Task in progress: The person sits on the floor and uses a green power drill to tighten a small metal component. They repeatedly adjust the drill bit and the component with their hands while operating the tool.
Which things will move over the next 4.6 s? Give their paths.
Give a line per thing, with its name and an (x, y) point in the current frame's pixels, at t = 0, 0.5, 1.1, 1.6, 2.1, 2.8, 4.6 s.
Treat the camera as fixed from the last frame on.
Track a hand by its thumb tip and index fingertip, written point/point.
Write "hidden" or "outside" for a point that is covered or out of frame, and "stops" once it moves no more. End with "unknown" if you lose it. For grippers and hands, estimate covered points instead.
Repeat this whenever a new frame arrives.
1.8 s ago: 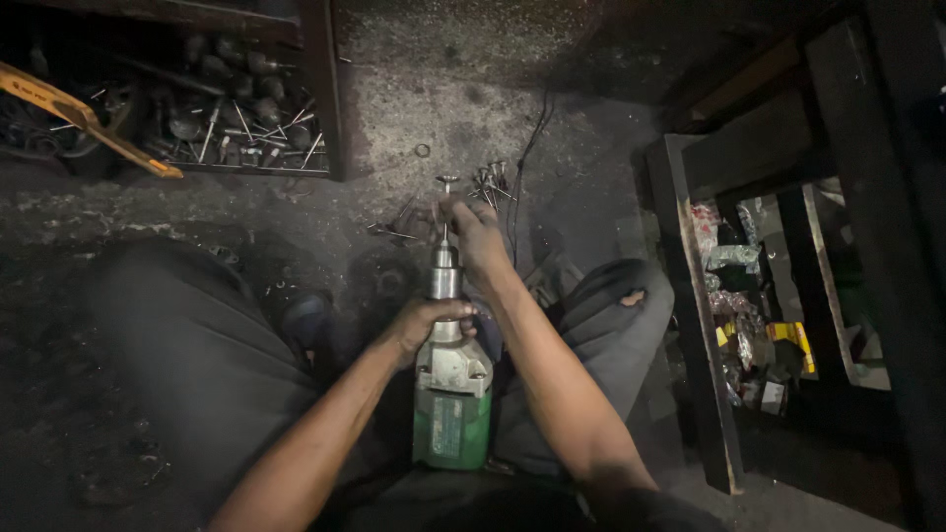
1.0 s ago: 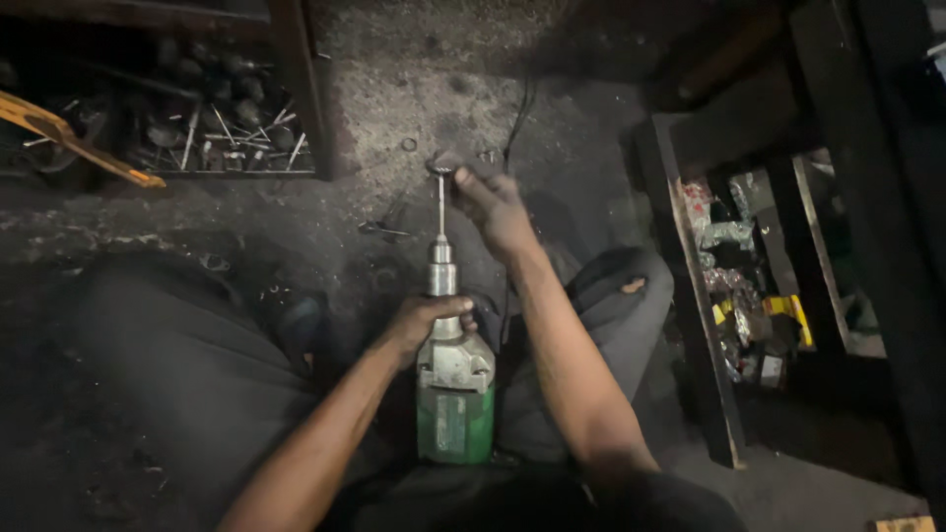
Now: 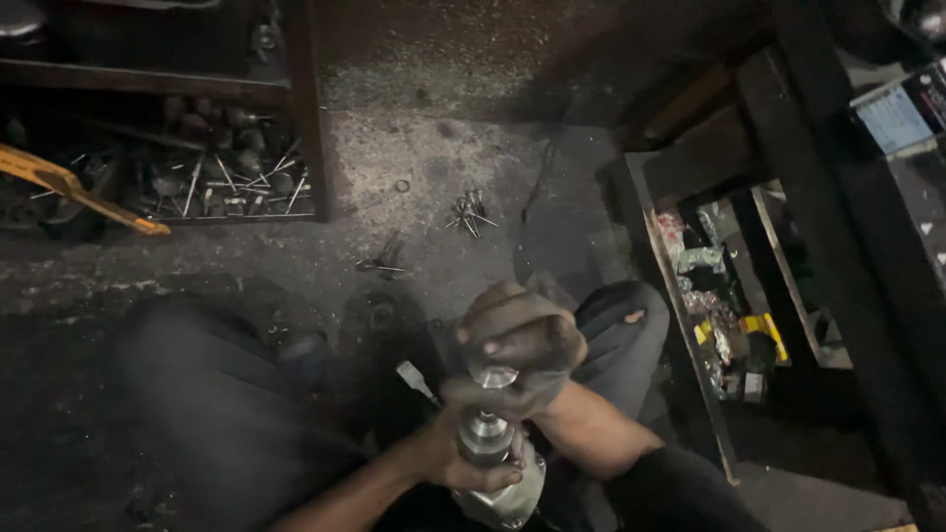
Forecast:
green power drill: (497, 470) (487, 470) (464, 408) (461, 394) (461, 398) (457, 400) (482, 380)
shiny engine valve: (494, 381) (459, 315) (430, 261) (436, 253) (442, 242) (432, 245) hidden
small piece of sandpaper: hidden hidden hidden (431, 242) (434, 215) (431, 230) hidden
left hand: (514, 478)/(522, 443) (508, 466)/(512, 427) (471, 374)/(478, 332) (460, 345)/(466, 344) (463, 338)/(466, 342) (463, 340)/(468, 332) unknown
right hand: (442, 396)/(558, 324) (428, 382)/(462, 350) (486, 236)/(435, 235) (443, 228)/(432, 225) (442, 215)/(441, 216) (433, 225)/(420, 230) (541, 445)/(525, 412)

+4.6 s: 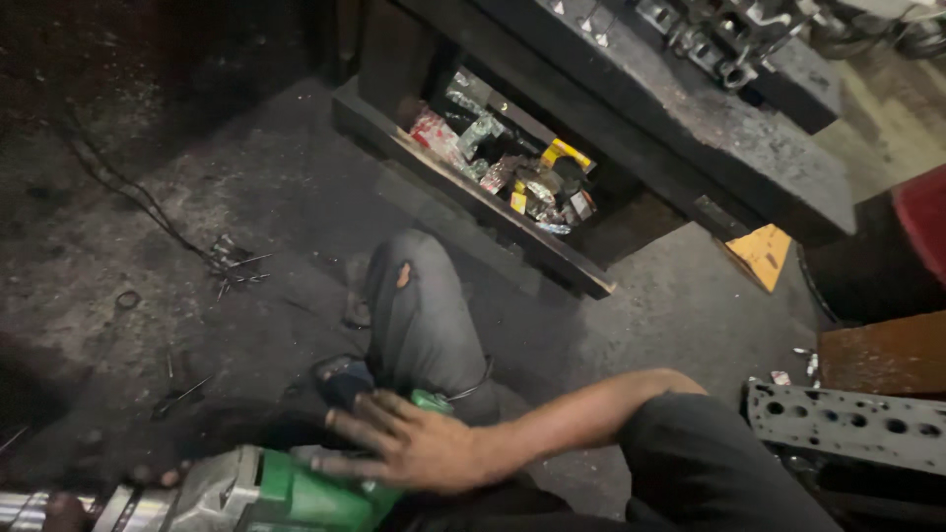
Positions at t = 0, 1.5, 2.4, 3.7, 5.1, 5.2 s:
green power drill: (251, 495) outside outside (271, 531) outside (254, 531)
dark engine valve: hidden hidden hidden hidden (61, 376) (8, 396)
right hand: (379, 464)/(323, 469) (265, 442)/(206, 407) (551, 43)/(550, 5) (267, 211)/(228, 203) (61, 358)/(55, 358) (6, 384)/outside

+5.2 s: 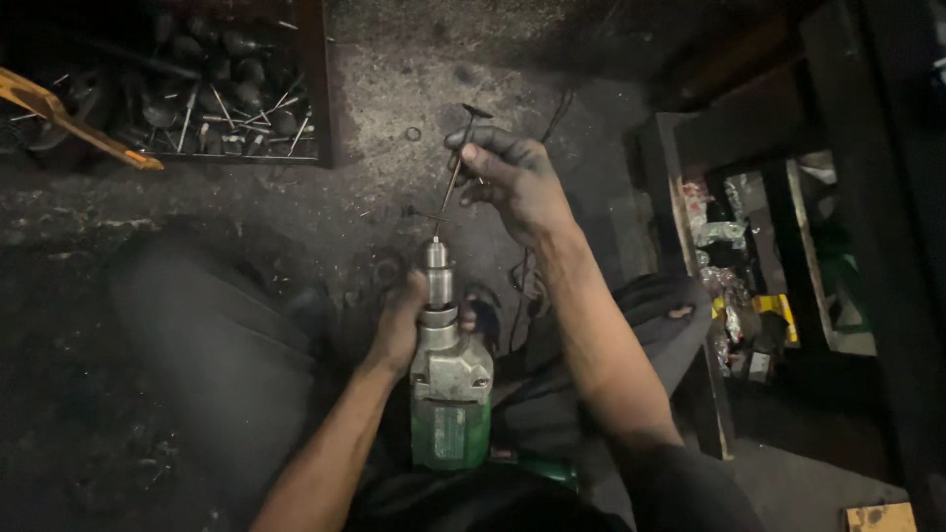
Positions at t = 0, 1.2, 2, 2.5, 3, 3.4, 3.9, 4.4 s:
green power drill: (449, 374) (452, 363) (429, 363) (410, 366) (421, 385) (443, 387) (428, 365) (431, 348)
dark engine valve: (458, 163) (409, 162) (357, 166) (343, 193) (373, 181) (391, 185) (345, 192) (382, 192)
flat metal scraper: (426, 339) (426, 339) (426, 339) (426, 339) (426, 339) (426, 339) (426, 339) (434, 313)
left hand: (415, 269)/(458, 281) (382, 239)/(439, 252) (407, 278)/(412, 270) (360, 280)/(391, 289) (389, 315)/(405, 307) (411, 332)/(427, 318) (388, 345)/(404, 329) (386, 339)/(405, 322)
right hand: (470, 157)/(457, 149) (529, 452)/(503, 395) (518, 435)/(496, 401) (487, 450)/(473, 403) (665, 316)/(677, 267) (671, 241)/(631, 240) (670, 317)/(645, 304) (402, 280)/(401, 264)

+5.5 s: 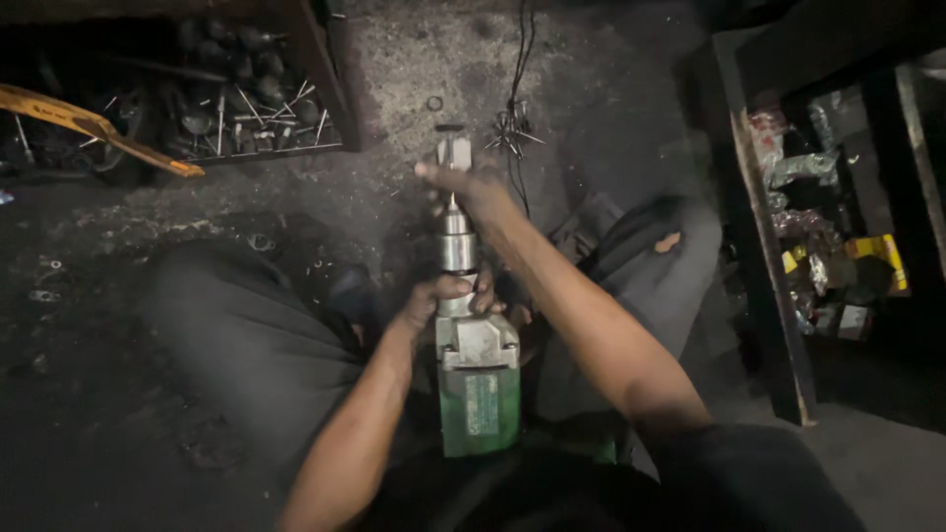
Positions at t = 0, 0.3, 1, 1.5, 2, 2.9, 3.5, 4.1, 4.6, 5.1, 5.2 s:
green power drill: (476, 349) (477, 348) (478, 350) (478, 353) (474, 356) (478, 352) (465, 336) (470, 308) (477, 342) (476, 368) (478, 368)
dark engine valve: (451, 161) (456, 159) (461, 159) (465, 167) (461, 169) (463, 165) (450, 154) (438, 143) (450, 158) (455, 182) (459, 185)
flat metal scraper: (455, 160) (461, 151) (460, 148) (461, 155) (462, 173) (461, 145) (466, 224) hidden hidden hidden hidden
left hand: (463, 290)/(486, 288) (464, 289)/(487, 287) (466, 295)/(498, 280) (462, 312)/(491, 303) (458, 313)/(492, 292) (461, 299)/(486, 294) (436, 310)/(454, 297) (451, 275)/(472, 270) (463, 294)/(482, 288) (460, 319)/(487, 311) (459, 321)/(485, 314)
right hand: (423, 171)/(429, 165) (424, 154)/(434, 158) (421, 163)/(438, 155) (426, 169)/(439, 175) (431, 189)/(438, 193) (412, 164)/(408, 120) (445, 203)/(432, 210) (460, 269)/(468, 264) (482, 120)/(450, 130) (489, 138)/(444, 124) (486, 141)/(443, 122)

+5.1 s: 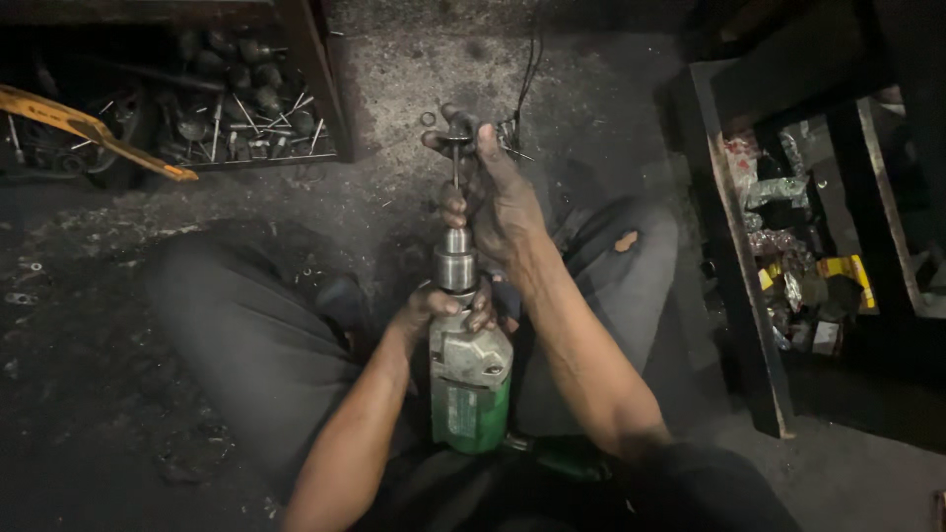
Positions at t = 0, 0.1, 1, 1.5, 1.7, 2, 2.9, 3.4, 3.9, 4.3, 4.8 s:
small gray abrasive stone: hidden hidden (473, 149) (480, 150) (480, 150) (480, 151) (476, 163) (478, 165) (468, 169) stops
right hand: (495, 128)/(450, 114) (492, 130)/(450, 112) (482, 152)/(467, 146) (482, 147)/(474, 149) (481, 149)/(472, 151) (478, 150)/(473, 147) (475, 162)/(470, 164) (472, 164)/(468, 164) (470, 166)/(459, 170) (465, 166)/(451, 168) (475, 170)/(463, 171)

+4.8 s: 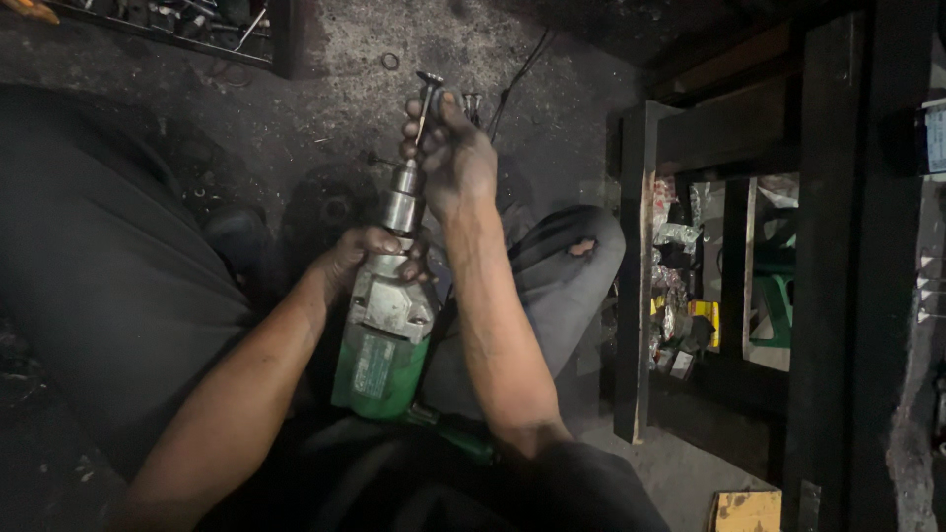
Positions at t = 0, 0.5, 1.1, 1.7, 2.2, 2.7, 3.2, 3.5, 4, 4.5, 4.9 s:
right hand: (449, 101)/(434, 98) (449, 105)/(436, 95) (407, 91)/(409, 107) (415, 76)/(415, 99) (410, 71)/(409, 97) (419, 72)/(417, 97) stops

